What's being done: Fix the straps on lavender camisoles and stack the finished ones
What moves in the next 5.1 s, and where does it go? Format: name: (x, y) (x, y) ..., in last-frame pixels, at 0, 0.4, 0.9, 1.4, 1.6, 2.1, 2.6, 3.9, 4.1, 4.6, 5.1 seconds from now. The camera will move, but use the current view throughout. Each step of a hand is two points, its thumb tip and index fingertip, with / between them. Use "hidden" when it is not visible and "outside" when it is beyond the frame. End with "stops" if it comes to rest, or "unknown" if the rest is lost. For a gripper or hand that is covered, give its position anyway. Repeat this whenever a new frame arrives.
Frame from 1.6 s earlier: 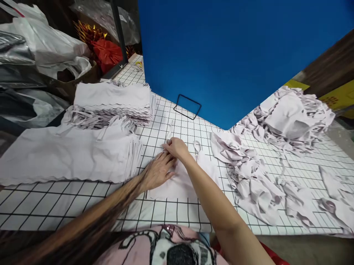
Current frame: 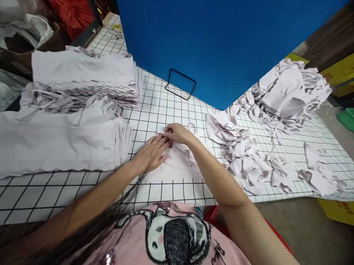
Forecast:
left hand: (170, 155)/(172, 142) (169, 154)/(172, 143) (167, 145)/(168, 134) (174, 142)/(174, 145) (172, 142)/(172, 145) (172, 142)/(172, 145) (167, 144)/(169, 146) (169, 151)/(165, 154) stops
right hand: (164, 135)/(168, 136) (181, 156)/(185, 160) (185, 141)/(182, 147) (173, 135)/(177, 142) (173, 135)/(179, 142) (174, 134)/(178, 141) (171, 143)/(168, 142) (170, 147)/(171, 149) stops

